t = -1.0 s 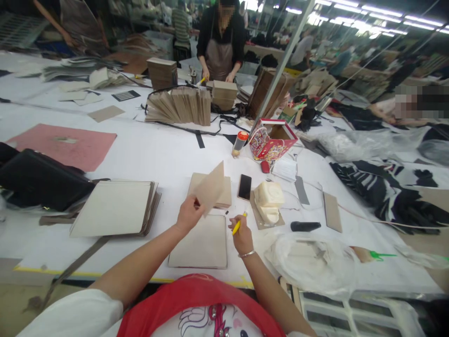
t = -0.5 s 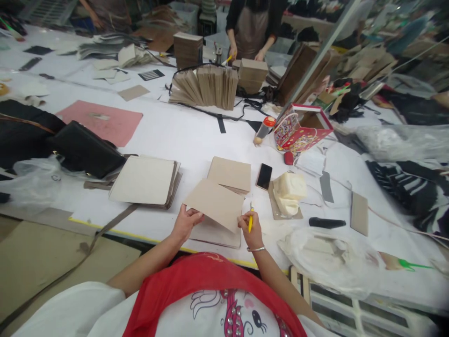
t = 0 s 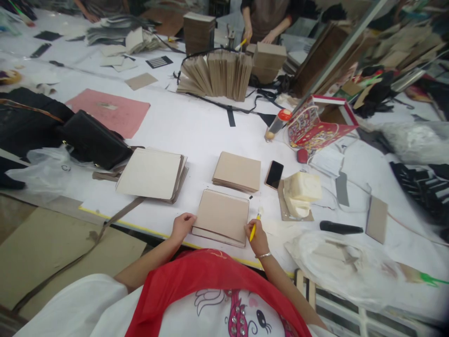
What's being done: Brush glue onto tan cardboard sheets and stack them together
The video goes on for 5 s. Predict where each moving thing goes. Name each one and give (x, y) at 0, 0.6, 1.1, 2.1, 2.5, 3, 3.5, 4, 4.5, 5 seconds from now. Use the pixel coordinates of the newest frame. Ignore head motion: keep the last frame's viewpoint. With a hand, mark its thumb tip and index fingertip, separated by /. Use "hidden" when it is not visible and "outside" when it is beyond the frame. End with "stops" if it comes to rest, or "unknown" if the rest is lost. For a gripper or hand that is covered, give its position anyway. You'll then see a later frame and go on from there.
yellow glue brush: (254, 229) (252, 226) (252, 225) (226, 197) (278, 225) (275, 234) (264, 227) (256, 209) (247, 201) (245, 197)
white fabric strip: hidden hidden hidden hidden hidden (262, 226) (244, 219) (230, 201) (225, 198) (225, 198)
left hand: (196, 217)/(195, 219) (198, 217)/(197, 220) (199, 217)/(198, 220) (216, 225)/(218, 220) (215, 225)/(219, 220) (221, 226)/(225, 217) (238, 216)/(232, 220) (213, 198)/(209, 204) (210, 194)/(205, 200) (211, 194)/(206, 200)
right hand: (247, 227)/(250, 225) (248, 223)/(249, 221) (248, 223)/(249, 220) (218, 194)/(218, 194) (272, 220)/(271, 215) (273, 233)/(271, 229) (257, 229)/(257, 222) (247, 208)/(252, 205) (243, 201)/(241, 199) (243, 200)/(240, 197)

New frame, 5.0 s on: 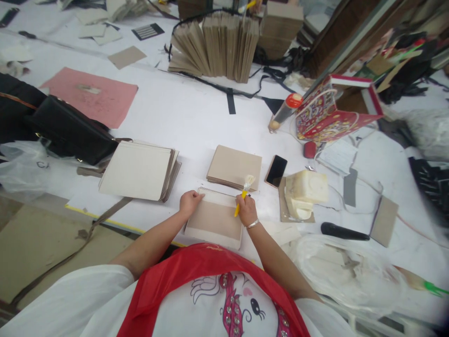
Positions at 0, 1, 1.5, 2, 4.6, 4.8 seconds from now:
yellow glue brush: (241, 198) (244, 199) (236, 213) (237, 226) (297, 197) (240, 169)
off-white rounded panel: (136, 170) (136, 170) (134, 176) (129, 184) (221, 221) (221, 221)
left hand: (203, 195)/(198, 201) (202, 194)/(197, 200) (163, 200)/(156, 185) (133, 204)/(144, 199) (231, 195)/(235, 184) (230, 192)/(235, 182)
right hand: (239, 201)/(236, 198) (244, 202)/(240, 198) (231, 218)/(225, 207) (234, 227)/(232, 218) (288, 190)/(281, 190) (233, 165)/(231, 168)

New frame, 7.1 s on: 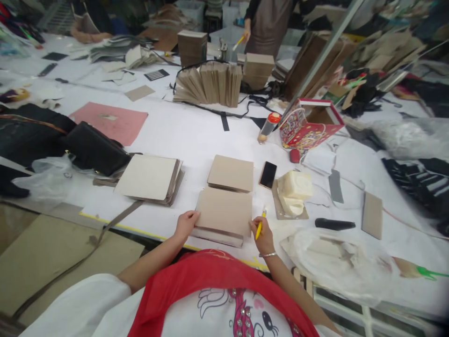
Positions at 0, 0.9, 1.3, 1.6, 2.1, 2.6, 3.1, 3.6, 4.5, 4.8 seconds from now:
yellow glue brush: (260, 227) (246, 224) (245, 224) (244, 222) (242, 221) (236, 202) (236, 232) (237, 226) stops
left hand: (199, 212)/(200, 216) (196, 214)/(194, 219) (196, 215)/(193, 219) (196, 215)/(193, 218) (195, 215)/(191, 217) (209, 229)/(213, 220) (199, 229)/(195, 216) stops
right hand: (251, 223)/(254, 222) (242, 222)/(243, 221) (242, 222)/(242, 220) (240, 222)/(241, 220) (239, 223)/(241, 219) (234, 196)/(228, 197) (232, 234)/(231, 230) (237, 237)/(233, 233) (237, 237)/(233, 231) (233, 235)/(232, 230)

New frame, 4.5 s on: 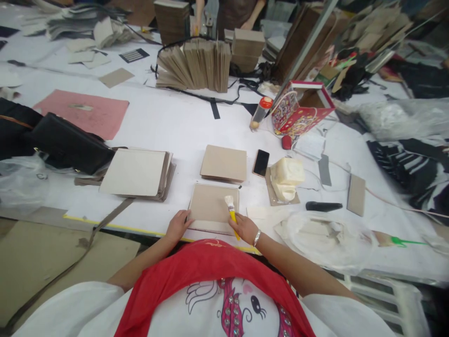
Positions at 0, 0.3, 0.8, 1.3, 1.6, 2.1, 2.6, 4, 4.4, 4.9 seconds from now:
yellow glue brush: (232, 214) (233, 216) (216, 189) (257, 198) (267, 217) (255, 217) (257, 223) (276, 208) (263, 200) (238, 195)
white fabric strip: hidden hidden hidden hidden hidden hidden (253, 214) (248, 206) (229, 201) (215, 191)
white fabric strip: hidden hidden hidden hidden hidden hidden hidden (231, 228) (212, 219) (198, 212)
left hand: (192, 219)/(192, 212) (192, 222)/(190, 210) (193, 223)/(196, 217) (194, 223)/(196, 218) (196, 224)/(195, 218) (203, 228)/(202, 220) (214, 230)/(213, 222) (235, 214)/(230, 214) (215, 205)/(211, 206) (198, 189)/(194, 192)
right hand: (234, 226)/(230, 221) (230, 226)/(229, 220) (211, 186)/(209, 188) (251, 193)/(249, 194) (263, 212)/(263, 207) (253, 220)/(251, 216) (254, 222)/(254, 219) (267, 202)/(271, 200) (253, 198)/(258, 194) (232, 193)/(236, 191)

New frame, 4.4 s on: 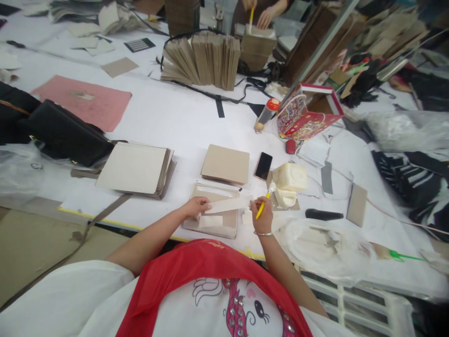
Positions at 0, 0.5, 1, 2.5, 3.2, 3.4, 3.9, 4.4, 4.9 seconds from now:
yellow glue brush: (263, 206) (238, 198) (239, 198) (207, 215) (274, 232) (279, 233) (273, 213) (223, 209) (239, 218)
off-white rounded panel: (133, 168) (133, 168) (133, 168) (133, 168) (133, 168) (133, 168) (133, 166) (177, 194) (213, 209)
white fabric strip: (229, 204) (214, 192) (215, 190) (217, 193) (217, 193) (217, 193) (217, 193) hidden hidden
white fabric strip: (210, 221) (195, 212) (195, 212) (194, 211) (262, 211) (256, 204) hidden hidden hidden
left hand: (213, 208)/(210, 208) (198, 189)/(193, 192) (198, 186)/(196, 189) (193, 212)/(188, 219) (269, 209)/(263, 200) (256, 206)/(256, 196) (150, 193)/(142, 174) (187, 220)/(196, 217) (202, 235)/(209, 222)
right hand: (253, 203)/(259, 199) (232, 196)/(235, 194) (234, 196)/(237, 192) (194, 227)/(201, 212) (267, 229)/(271, 225) (275, 229)/(279, 225) (265, 210)/(274, 205) (214, 209)/(219, 201) (234, 221)/(233, 214)

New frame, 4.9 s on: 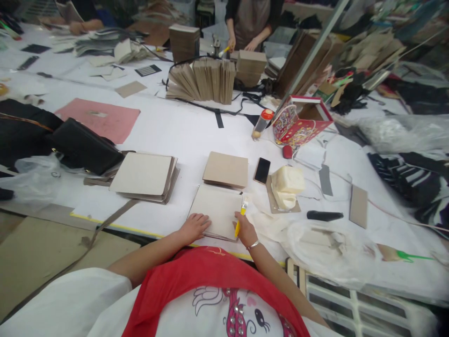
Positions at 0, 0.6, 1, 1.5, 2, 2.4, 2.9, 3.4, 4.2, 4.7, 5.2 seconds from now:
yellow glue brush: (240, 219) (228, 165) (235, 149) (249, 187) (263, 205) (261, 213) (246, 213) (256, 217) (246, 217) stops
tan cardboard sheet: (226, 168) (226, 168) (226, 168) (226, 168) (220, 181) (209, 209) (213, 189) (221, 200) (216, 210) stops
off-white rounded panel: (215, 211) (220, 219) stops
left hand: (205, 236)/(212, 223) (230, 197)/(234, 185) (230, 189)/(234, 178) (230, 182)/(231, 177) (225, 190)/(225, 192) (216, 225)/(216, 226) (213, 202)/(208, 196) (201, 204)/(199, 197) (192, 218)/(189, 225) stops
right hand: (235, 222)/(234, 215) (224, 162)/(222, 166) (231, 145)/(230, 152) (246, 186)/(244, 182) (258, 199)/(256, 197) (256, 207)/(257, 206) (238, 210)/(241, 208) (246, 214)/(251, 211) (239, 215)/(241, 214) stops

